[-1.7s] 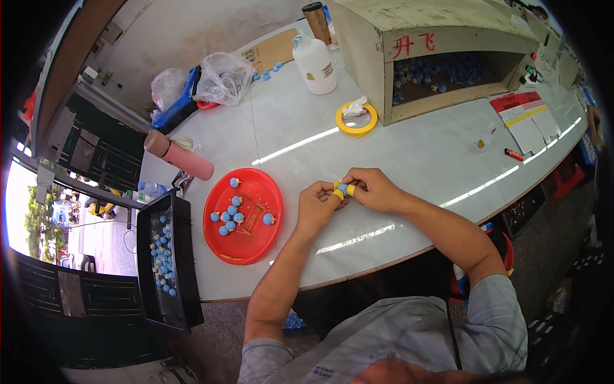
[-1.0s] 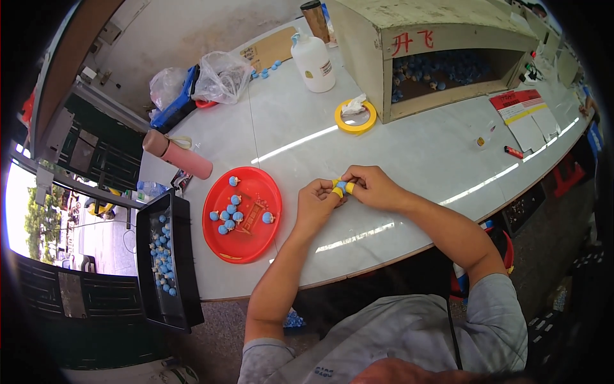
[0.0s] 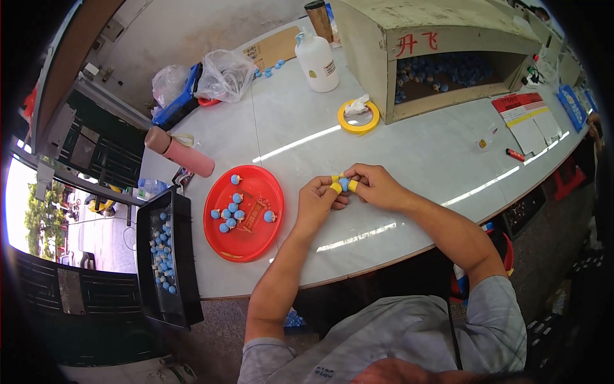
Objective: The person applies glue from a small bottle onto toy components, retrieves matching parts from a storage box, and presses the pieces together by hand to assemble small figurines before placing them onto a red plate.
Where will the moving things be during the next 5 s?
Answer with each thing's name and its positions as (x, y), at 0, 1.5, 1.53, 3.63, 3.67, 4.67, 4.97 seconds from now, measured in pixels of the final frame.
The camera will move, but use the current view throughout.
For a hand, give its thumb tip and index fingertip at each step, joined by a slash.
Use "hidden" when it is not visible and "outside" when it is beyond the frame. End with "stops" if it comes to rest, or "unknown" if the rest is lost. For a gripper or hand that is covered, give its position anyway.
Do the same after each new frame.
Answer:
small blue and white figurine: hidden hidden hidden (401, 121) (396, 136) (349, 194) (349, 194)
small translucent glue bottle: (485, 140) (485, 140) (485, 140) (485, 140) (485, 140) (476, 137) (396, 164)
left hand: (339, 185)/(339, 180) (336, 182)/(343, 183) (336, 182)/(343, 183) (351, 182)/(347, 173) (352, 181)/(348, 172) (347, 194)/(348, 185) (349, 196)/(350, 187)
right hand: (353, 185)/(346, 180) (350, 183)/(346, 176) (350, 183)/(346, 176) (404, 127)/(402, 119) (401, 139)/(398, 128) (469, 142)/(478, 131) (396, 171)/(397, 153)

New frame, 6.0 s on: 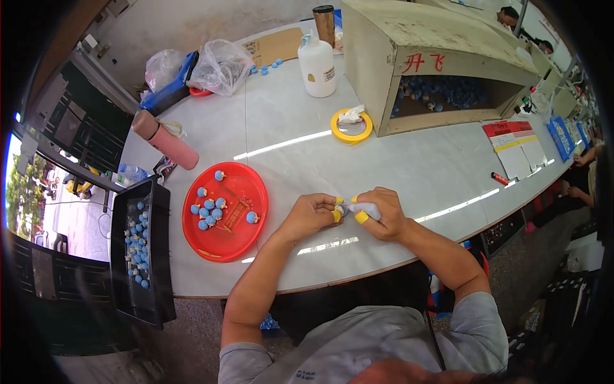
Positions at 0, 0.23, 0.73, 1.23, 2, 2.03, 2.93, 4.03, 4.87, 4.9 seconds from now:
small blue and white figurine: (341, 209) (339, 209) (337, 207) (336, 207) (336, 208) (335, 208) (340, 204) (332, 199) (332, 191) (332, 191)
small translucent glue bottle: (366, 210) (362, 213) (362, 218) (360, 221) (362, 217) (364, 217) (474, 160) (472, 164) stops
small blue toy cap piece: hidden hidden hidden hidden hidden hidden hidden (390, 138) (334, 187) (334, 187)
left hand: (338, 215)/(341, 204) (338, 214)/(340, 204) (337, 208)/(338, 205) (335, 207)/(336, 204) (336, 208)/(337, 204) (336, 208)/(337, 204) (337, 206)/(338, 198) (331, 199)/(330, 190) (332, 192)/(331, 184) (332, 191)/(331, 184)
right hand: (360, 214)/(360, 203) (358, 216)/(358, 204) (356, 223)/(358, 208) (355, 225)/(358, 210) (356, 221)/(358, 207) (358, 220)/(359, 207) (464, 161)/(471, 153) (395, 133)/(392, 126) (339, 188)/(334, 182) (339, 188)/(334, 181)

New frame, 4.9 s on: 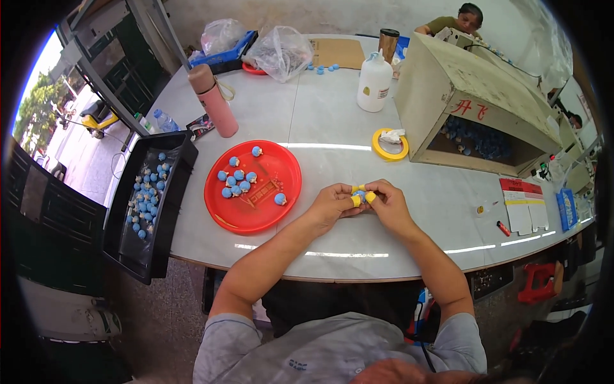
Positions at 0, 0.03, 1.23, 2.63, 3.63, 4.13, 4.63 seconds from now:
right hand: (366, 196)/(363, 189) (367, 196)/(364, 188) (373, 203)/(372, 193) (363, 198)/(364, 202) (365, 199)/(370, 204) (367, 191)/(364, 186) (365, 201)/(362, 198)

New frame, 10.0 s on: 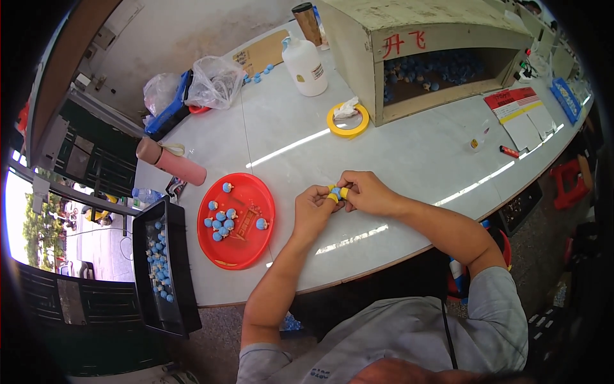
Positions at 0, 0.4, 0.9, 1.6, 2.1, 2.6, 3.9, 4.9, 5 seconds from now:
right hand: (346, 191)/(340, 190) (346, 191)/(340, 190) (346, 191)/(340, 190) (346, 191)/(340, 190) (346, 191)/(340, 190) (346, 191)/(340, 190) (343, 183)/(342, 185) (387, 118)/(389, 107) (404, 100)/(411, 89)

